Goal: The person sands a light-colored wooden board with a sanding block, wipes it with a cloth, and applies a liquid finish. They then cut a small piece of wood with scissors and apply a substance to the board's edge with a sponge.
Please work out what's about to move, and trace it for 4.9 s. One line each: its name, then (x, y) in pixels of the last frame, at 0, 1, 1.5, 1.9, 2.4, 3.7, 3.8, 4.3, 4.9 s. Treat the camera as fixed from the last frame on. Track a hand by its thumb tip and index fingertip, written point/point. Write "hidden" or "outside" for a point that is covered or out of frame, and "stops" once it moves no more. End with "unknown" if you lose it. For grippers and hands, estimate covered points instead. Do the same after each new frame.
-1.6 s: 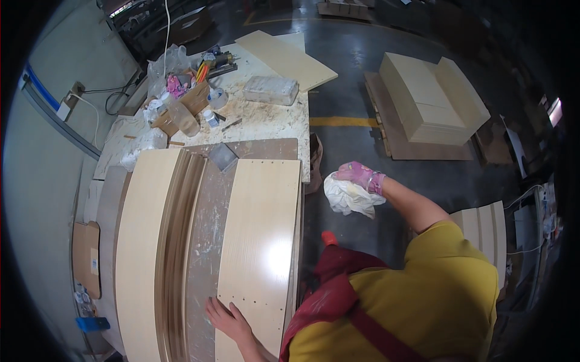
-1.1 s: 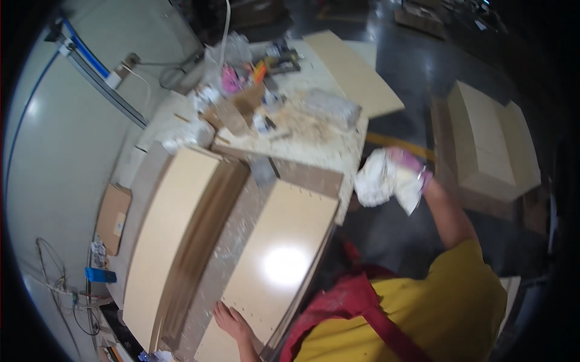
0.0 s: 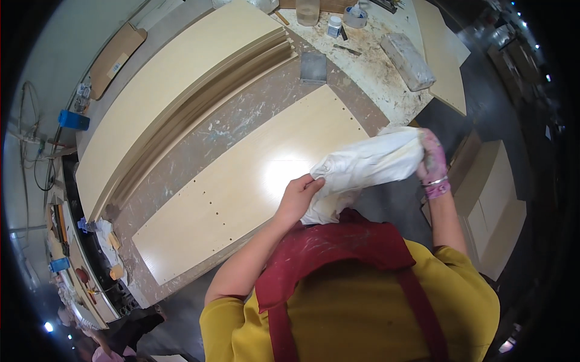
white cloth rag: (362, 167) (331, 205) (325, 177) (302, 117) (361, 121) (418, 122) (415, 124) (411, 106) (375, 116)
clear plastic bottle with white cap: (307, 11) (307, 11) (307, 11) (307, 11) (307, 11) (299, 5) (289, 5) (340, 38) (322, 82)
left hand: (322, 184)/(321, 187) (301, 195)/(320, 195) (237, 133)/(236, 129) (278, 108)/(296, 108) (340, 92)/(352, 98) (309, 2)/outside (297, 4)/outside (347, 58)/(329, 23) (319, 90)/(341, 69)
right hand: (421, 136)/(415, 131) (439, 177)/(448, 165) (354, 163)/(337, 163) (358, 128)/(340, 126) (386, 131)/(373, 133) (435, 127)/(415, 118) (432, 129)/(413, 120) (426, 116)/(414, 107) (380, 106)/(367, 102)

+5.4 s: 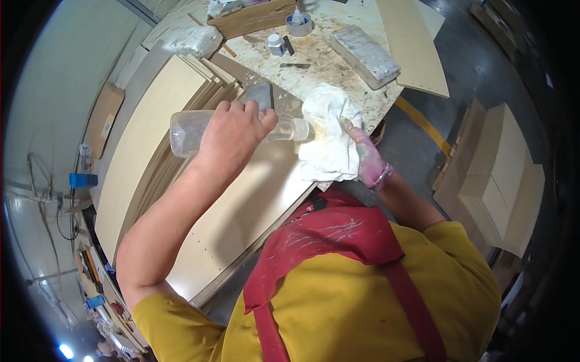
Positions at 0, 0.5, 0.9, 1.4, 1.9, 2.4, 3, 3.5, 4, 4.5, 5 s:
white cloth rag: (329, 134) (326, 138) (322, 146) (394, 133) (367, 112) (242, 125) (222, 172) (261, 139) (265, 118) (292, 105) (266, 127)
clear plastic bottle with white cap: (236, 131) (235, 125) (257, 132) (297, 52) (310, 53) stops
left hand: (244, 130)/(262, 113) (244, 123)/(259, 110) (275, 136)/(292, 123) (305, 56)/(291, 45) (200, 196)/(197, 189) (192, 260)/(183, 248) (193, 260)/(183, 248) (193, 260)/(183, 248) (193, 260)/(183, 248) (192, 260)/(185, 246) (192, 261)/(192, 249)
right hand: (341, 118)/(316, 119) (337, 122)/(316, 120) (338, 127)/(320, 128) (412, 131)/(397, 119) (386, 103)/(366, 97) (252, 141)/(252, 133) (235, 185)/(239, 173) (274, 147)/(273, 139) (276, 135)/(273, 126) (296, 123)/(299, 115) (277, 145)/(279, 138)

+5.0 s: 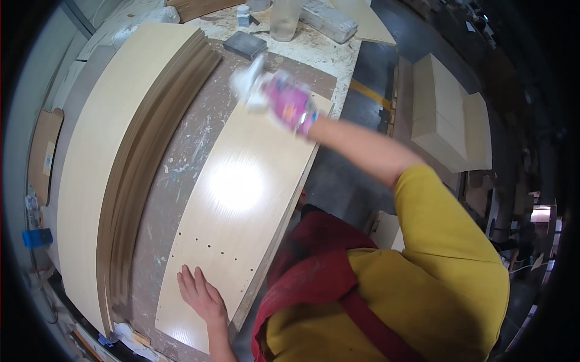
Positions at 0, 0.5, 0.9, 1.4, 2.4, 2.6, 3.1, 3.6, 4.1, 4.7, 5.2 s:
white cloth rag: (252, 86) (255, 164) (300, 54) (219, 134) (169, 339) (230, 355) (250, 340) (297, 108) (348, 82) (360, 61) (375, 79)
light wooden board with drilled holes: (231, 217) (231, 217) (231, 217) (231, 217) (231, 217) (231, 217) (231, 217) (231, 217) (231, 217) (232, 205) (173, 191)
left hand: (203, 284)/(196, 269) (202, 284)/(193, 269) (206, 285)/(198, 270) (185, 322)/(167, 317) (179, 353)/(169, 350) outside (145, 329)/(140, 320) (176, 286)/(159, 277) (269, 252)/(230, 228) (238, 294)/(228, 267) (124, 274)/(125, 289)
right hand: (268, 102)/(266, 96) (278, 173)/(270, 162) (313, 65)/(310, 58) (230, 159)/(226, 145) (180, 332)/(177, 330) (229, 347)/(225, 347) (244, 333)/(237, 334) (316, 123)/(311, 106) (354, 82)/(350, 78) (365, 58)/(357, 55) (383, 82)/(377, 77)

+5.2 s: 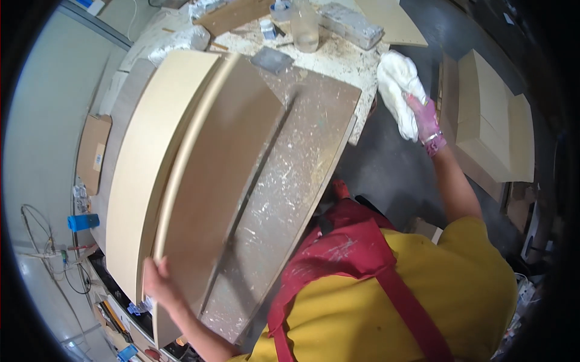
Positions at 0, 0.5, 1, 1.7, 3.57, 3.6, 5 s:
white cloth rag: (399, 91) (237, 297) (224, 144) (402, 79) (246, 318) (239, 303) (399, 129)
light wooden board with drilled holes: (213, 190) (100, 285) (133, 248) (121, 247) (199, 348) (197, 339) (267, 192)
right hand: (406, 95)/(401, 89) (258, 303)/(242, 307) (234, 156)/(224, 140) (412, 80)/(405, 79) (251, 314)/(251, 312) (239, 299)/(240, 297) (407, 117)/(405, 119)

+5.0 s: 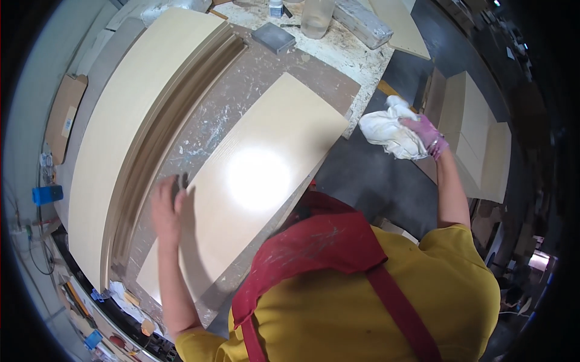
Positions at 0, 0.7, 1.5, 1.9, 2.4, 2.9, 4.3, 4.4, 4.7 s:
white cloth rag: (391, 131) (198, 219) (199, 197) (197, 194) (193, 195) (199, 195) (236, 250) (235, 254) (236, 267)
gray sanding block: (273, 38) (268, 34) (278, 67) (289, 69) (279, 66) (342, 63) (178, 208) (178, 205) (152, 301)
left hand: (181, 194)/(173, 179) (185, 232)/(178, 222) (194, 200)/(190, 190) (193, 198)/(185, 190) (188, 195)/(184, 184) (193, 194)/(188, 185) (257, 256)/(236, 244) (253, 260)/(232, 248) (251, 263)/(232, 253)
right hand: (402, 121)/(399, 123) (269, 43)/(277, 21) (283, 79)/(278, 60) (288, 83)/(287, 63) (278, 78)/(275, 61) (341, 75)/(336, 56) (191, 212)/(174, 199) (192, 209)/(175, 196) (166, 304)/(153, 302)

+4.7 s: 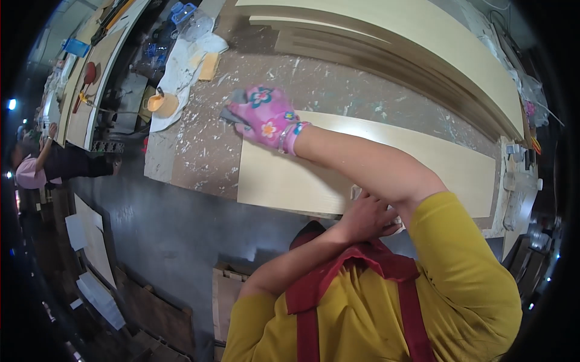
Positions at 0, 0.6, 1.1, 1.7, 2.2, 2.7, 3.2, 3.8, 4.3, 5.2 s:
white cloth rag: (376, 210) (391, 171) (389, 202) (237, 169) (287, 130) (300, 119) (310, 117) (505, 242) (486, 137) (529, 202)
gray sanding block: (236, 107) (233, 192) (272, 96) (457, 149) (239, 202) (436, 200) (490, 213) (498, 206) (502, 169) (502, 169)
left hand: (396, 224)/(402, 202) (401, 219)/(406, 199) (398, 216)/(405, 197) (216, 154)/(213, 133) (286, 120)/(287, 99) (256, 118)/(260, 98) (260, 107)/(258, 89) (472, 244)/(479, 238) (448, 116)/(453, 106) (501, 243)/(496, 245)
right hand: (244, 130)/(235, 108) (247, 203)/(230, 194) (281, 110)/(274, 87) (451, 157)/(463, 142) (249, 219)/(248, 208) (429, 215)/(435, 199) (486, 217)/(494, 213) (497, 212)/(503, 206) (488, 195)/(497, 185) (500, 252)/(498, 249)

